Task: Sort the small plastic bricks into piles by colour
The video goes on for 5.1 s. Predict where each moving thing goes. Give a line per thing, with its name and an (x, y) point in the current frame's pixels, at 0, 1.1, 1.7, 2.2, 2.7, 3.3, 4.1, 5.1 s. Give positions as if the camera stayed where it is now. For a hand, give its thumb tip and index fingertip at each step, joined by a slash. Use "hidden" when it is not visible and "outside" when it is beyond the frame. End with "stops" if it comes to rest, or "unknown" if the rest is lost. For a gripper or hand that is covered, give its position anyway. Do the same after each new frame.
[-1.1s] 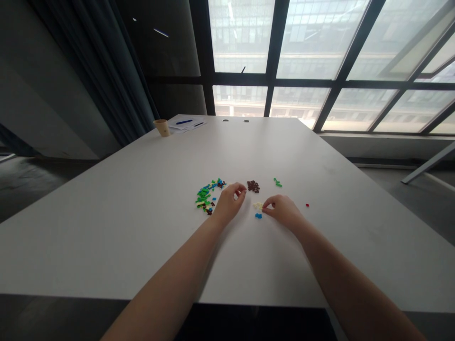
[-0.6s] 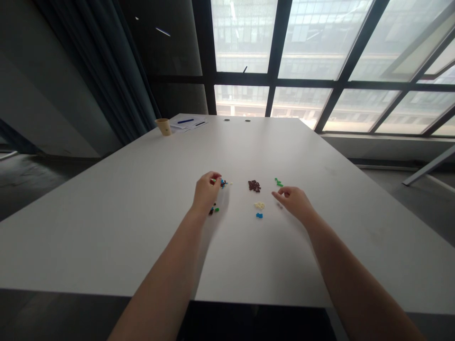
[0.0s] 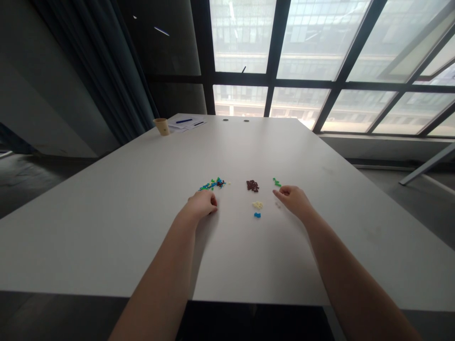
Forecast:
green brick: hidden (254, 196) (256, 194) (281, 186) stops
brown brick: (209, 212) (209, 212) (209, 212) hidden hidden hidden (252, 196) (255, 198)
left hand: (215, 209)/(216, 208) (252, 196)/(252, 190) (253, 195)/(251, 189) (218, 204)/(213, 199) (214, 206)/(216, 203) (213, 197)/(218, 193) (252, 197)/(250, 191) (253, 197)/(254, 193)
right hand: (274, 191)/(284, 200) (257, 198)/(255, 194) (261, 195)/(259, 193) (285, 188)/(285, 187) (286, 183)/(285, 183) (281, 185)/(280, 186) (253, 199)/(249, 193) (256, 199)/(251, 195)

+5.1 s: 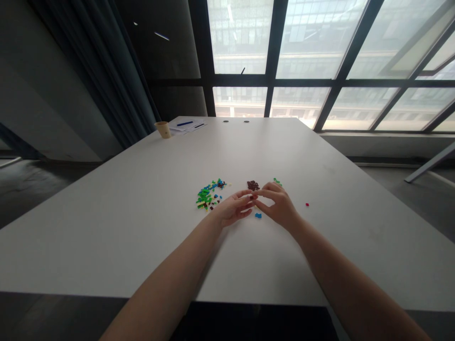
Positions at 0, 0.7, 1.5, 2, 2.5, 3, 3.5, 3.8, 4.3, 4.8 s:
brown brick: (255, 198) (258, 190) stops
blue brick: (218, 202) hidden hidden (245, 194) (256, 195) (256, 196) (263, 221) stops
blue brick: (221, 197) (221, 197) (221, 197) (221, 197) (221, 197) (221, 197) (221, 198) (222, 198) (222, 198) (248, 197)
left hand: (253, 197)/(254, 194) (224, 199)/(226, 197) (216, 197)/(223, 194) (243, 196)/(247, 188) (254, 195)/(250, 188) (255, 196)/(249, 188) (233, 185)/(234, 181) (225, 185)/(228, 181) (220, 198)/(220, 197) (250, 198)/(251, 197)
right hand: (255, 199)/(251, 196) (261, 189)/(260, 189) (279, 188)/(278, 190) (269, 193)/(265, 194) (258, 197)/(255, 193) (258, 197)/(254, 194) (268, 221)/(266, 221) (267, 208)/(273, 214) (268, 200)/(279, 209) (263, 199)/(268, 207)

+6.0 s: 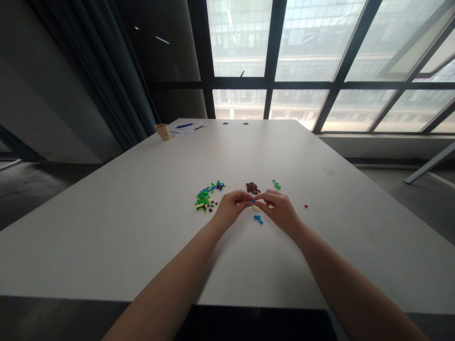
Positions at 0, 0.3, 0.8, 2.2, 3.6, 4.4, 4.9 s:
blue brick: (253, 201) (253, 201) (265, 211) (262, 219) stops
brown brick: (210, 210) (210, 210) hidden hidden (249, 198) (251, 198) (253, 200)
left hand: (254, 203)/(254, 201) (253, 202)/(253, 200) (241, 194)/(241, 195) (216, 202)/(220, 200) (250, 199)/(245, 192) (253, 199)/(251, 197) (254, 201)/(252, 198)
right hand: (256, 202)/(254, 202) (256, 202)/(254, 200) (264, 212)/(264, 212) (265, 219)/(264, 221) (260, 201)/(256, 198) (257, 202)/(252, 196) (256, 202)/(252, 199)

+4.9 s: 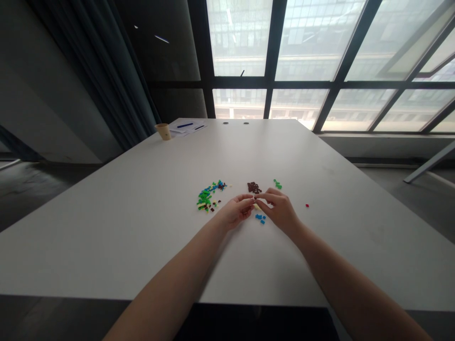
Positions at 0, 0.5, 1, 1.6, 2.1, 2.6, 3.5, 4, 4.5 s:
cream brick: hidden hidden hidden (247, 201) (253, 200) (259, 197) (261, 199) stops
left hand: (256, 200)/(254, 198) (218, 202)/(221, 200) (220, 201)/(223, 199) (248, 199)/(243, 193) (255, 201)/(250, 195) (250, 195)/(245, 193) (228, 190)/(231, 189) stops
right hand: (258, 201)/(253, 198) (262, 187)/(260, 188) (275, 184)/(273, 185) (262, 197)/(258, 196) (256, 204)/(254, 201) (262, 199)/(260, 197) (264, 199)/(261, 199) stops

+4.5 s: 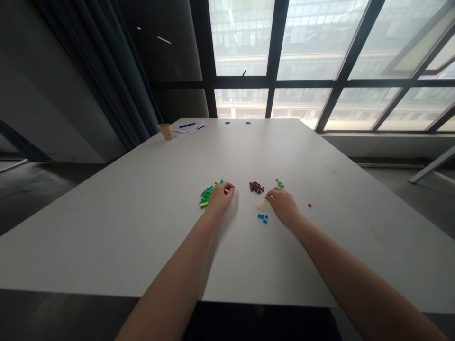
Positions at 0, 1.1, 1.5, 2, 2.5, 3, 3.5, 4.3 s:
brown brick: (214, 208) (214, 208) (214, 208) (270, 208) (262, 200) (263, 192) (262, 188) (260, 186)
left hand: (233, 189)/(235, 190) (224, 199)/(225, 199) (249, 194)/(249, 190) (254, 203)/(255, 204) (260, 200)/(262, 203) (260, 200)/(261, 203) (249, 197)/(249, 200) (221, 201)/(228, 199)
right hand: (267, 196)/(266, 199) (271, 200)/(265, 203) (269, 193)/(264, 188) (273, 206)/(271, 206) (266, 198)/(264, 201) (267, 196)/(262, 196) (265, 191)/(262, 191) (279, 177)/(278, 177)

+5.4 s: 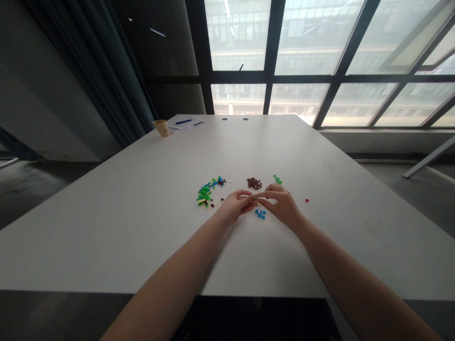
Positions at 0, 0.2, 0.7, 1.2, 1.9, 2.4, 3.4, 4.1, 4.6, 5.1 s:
brown brick: (222, 200) (225, 199) (230, 197) (235, 196) (256, 196) (265, 185) stops
left hand: (257, 195)/(252, 196) (250, 192)/(247, 194) (220, 199)/(225, 197) (235, 196)/(238, 197) (255, 198)/(257, 198) (220, 194)/(224, 192) (220, 199)/(226, 196) (252, 196)/(250, 189) stops
right hand: (257, 200)/(254, 198) (273, 187)/(270, 187) (287, 181)/(286, 183) (273, 186)/(271, 187) (258, 199)/(254, 195) (269, 185)/(266, 186) (279, 184)/(277, 185) (255, 201)/(251, 197) (257, 197)/(254, 197) (257, 197)/(254, 192)

